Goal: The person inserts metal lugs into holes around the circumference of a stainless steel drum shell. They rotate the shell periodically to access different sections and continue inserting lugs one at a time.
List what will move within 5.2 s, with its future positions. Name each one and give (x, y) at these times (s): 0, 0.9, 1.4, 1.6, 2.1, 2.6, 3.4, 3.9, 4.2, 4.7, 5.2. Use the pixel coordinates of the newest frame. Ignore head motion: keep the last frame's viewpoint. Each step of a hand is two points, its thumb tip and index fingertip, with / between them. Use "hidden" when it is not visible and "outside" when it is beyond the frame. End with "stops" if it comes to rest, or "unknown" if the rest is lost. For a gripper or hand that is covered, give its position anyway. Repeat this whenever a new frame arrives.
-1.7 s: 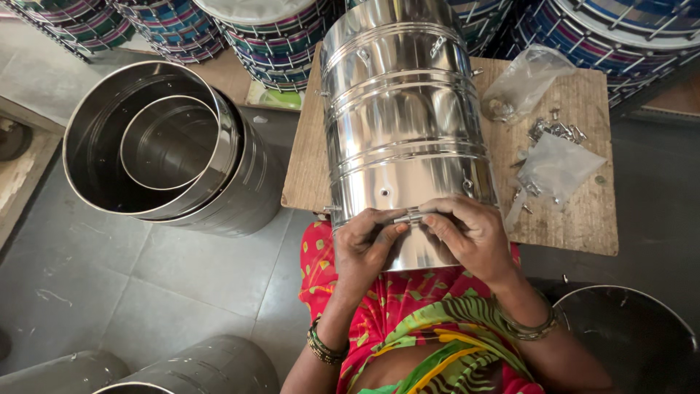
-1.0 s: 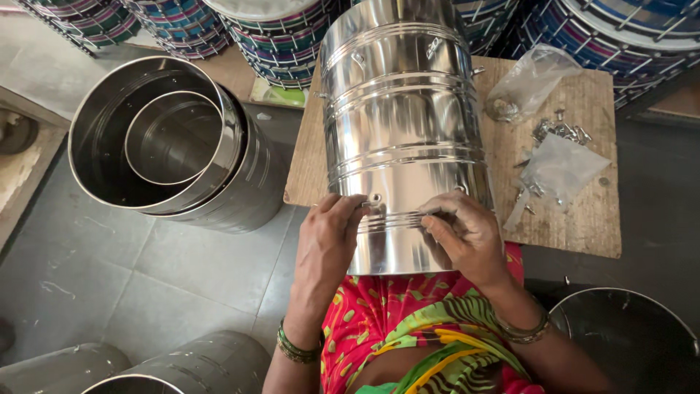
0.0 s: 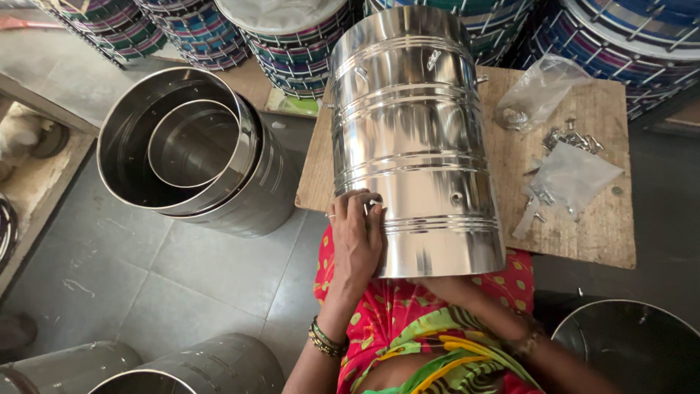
right hand: (416, 268)/(416, 258) (427, 244)/(425, 223) (425, 245)/(430, 228) (431, 241)/(436, 218) (461, 225)/(439, 214) (461, 223)/(438, 213) (456, 229)/(433, 220) (461, 230)/(435, 221) unknown

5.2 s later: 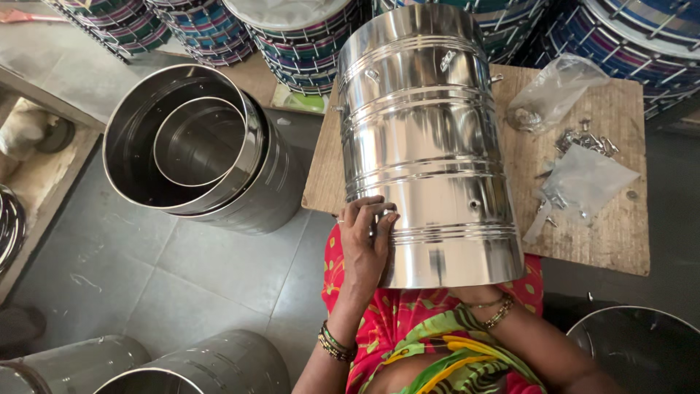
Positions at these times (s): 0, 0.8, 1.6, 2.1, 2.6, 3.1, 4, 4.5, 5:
stainless steel drum shell: (425, 147) (427, 148) (427, 150) (426, 150) (427, 149) (426, 150) (423, 149) (421, 149) (476, 151)
left hand: (394, 216)/(389, 207) (394, 217)/(389, 209) (394, 218)/(388, 208) (394, 218)/(388, 208) (393, 217)/(388, 208) (393, 218)/(387, 209) (389, 218)/(386, 209) (459, 222)/(456, 196) (473, 236)/(478, 223)

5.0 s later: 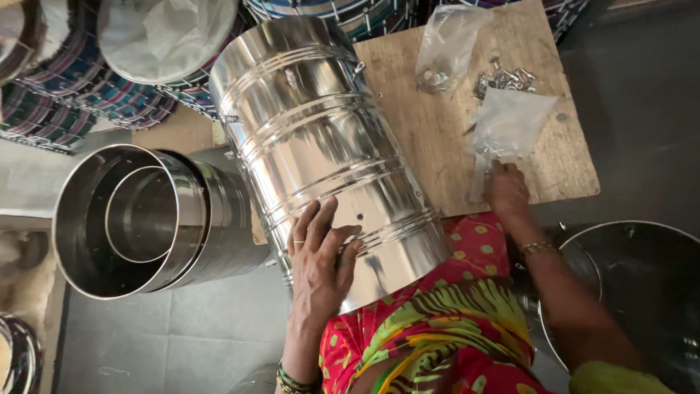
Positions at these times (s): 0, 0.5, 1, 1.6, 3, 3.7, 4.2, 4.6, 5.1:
stainless steel drum shell: (326, 162) (322, 168) (309, 182) (285, 187) stops
small metal lug: hidden (488, 167) (335, 231) (321, 233) (319, 235) (321, 238) (321, 236) (318, 233) (314, 231)
screw with washer: hidden hidden hidden (339, 225) (337, 225) (340, 227) (338, 228) (336, 224) (365, 190)
left hand: (357, 242)/(355, 229) (350, 240)/(345, 226) (338, 240)/(332, 219) (318, 240)/(316, 232) (318, 242)/(313, 239) (317, 246)/(311, 240) (316, 244)/(311, 242) (316, 243)/(308, 240) (315, 237)/(306, 232)
right hand: (488, 184)/(494, 167) (486, 170)/(490, 166) (350, 225)/(344, 224) (350, 224)/(340, 220) (350, 226)/(338, 218) (349, 226)/(337, 218) (343, 226)/(334, 223) (345, 223)/(335, 217) (367, 196)/(370, 184)

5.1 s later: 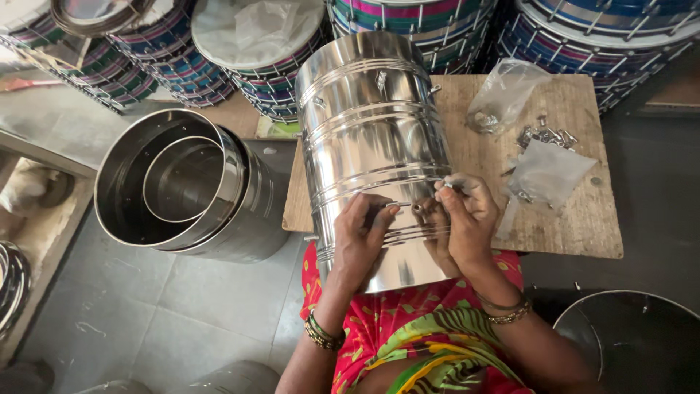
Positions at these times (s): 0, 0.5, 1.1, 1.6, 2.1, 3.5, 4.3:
stainless steel drum shell: (381, 161) (392, 158) (401, 155) (386, 155) (384, 152) (376, 161) (396, 166)
small metal lug: (395, 205) (408, 202) (424, 200) (419, 200) (422, 196) (376, 213) (364, 208)
screw with washer: (444, 185) (451, 182) (403, 293) hidden hidden hidden hidden
left hand: (395, 209)/(387, 204) (424, 193)/(416, 190) (435, 206)/(425, 197) (428, 202)/(416, 196) (429, 200)/(420, 192) (382, 217)/(376, 210) (372, 214)/(359, 211)
right hand: (445, 191)/(450, 181) (451, 186)/(454, 177) (410, 297)/(401, 291) (424, 233)/(427, 225) (421, 239)/(424, 229) (401, 266)/(398, 250) (416, 270)/(411, 252)

